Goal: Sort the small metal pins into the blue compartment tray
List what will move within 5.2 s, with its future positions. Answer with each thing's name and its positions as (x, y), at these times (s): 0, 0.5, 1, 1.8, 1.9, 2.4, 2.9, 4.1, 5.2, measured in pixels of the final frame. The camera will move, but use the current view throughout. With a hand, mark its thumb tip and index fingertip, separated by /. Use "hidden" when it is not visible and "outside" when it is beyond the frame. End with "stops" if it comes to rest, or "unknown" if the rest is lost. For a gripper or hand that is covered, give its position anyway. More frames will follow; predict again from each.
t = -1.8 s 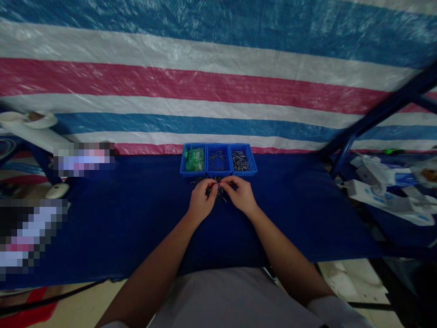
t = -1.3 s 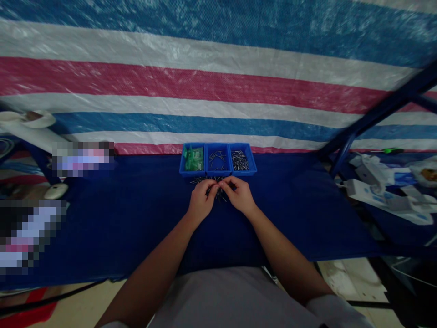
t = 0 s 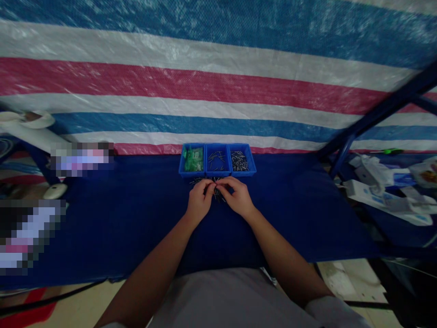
right hand: (219, 186)/(215, 184) (219, 186)/(216, 185) (220, 184)/(217, 182) (220, 185)/(217, 183) (220, 185)/(217, 183) (218, 186)/(217, 184) (217, 188)/(217, 185) (218, 199)/(218, 197) (222, 184)/(221, 182)

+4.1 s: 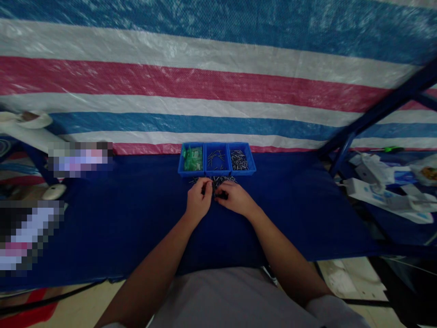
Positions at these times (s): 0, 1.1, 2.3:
small metal pin: (212, 182) (218, 183) (220, 179)
right hand: (218, 199)/(218, 196) (221, 183)/(220, 181) (222, 181)/(225, 177)

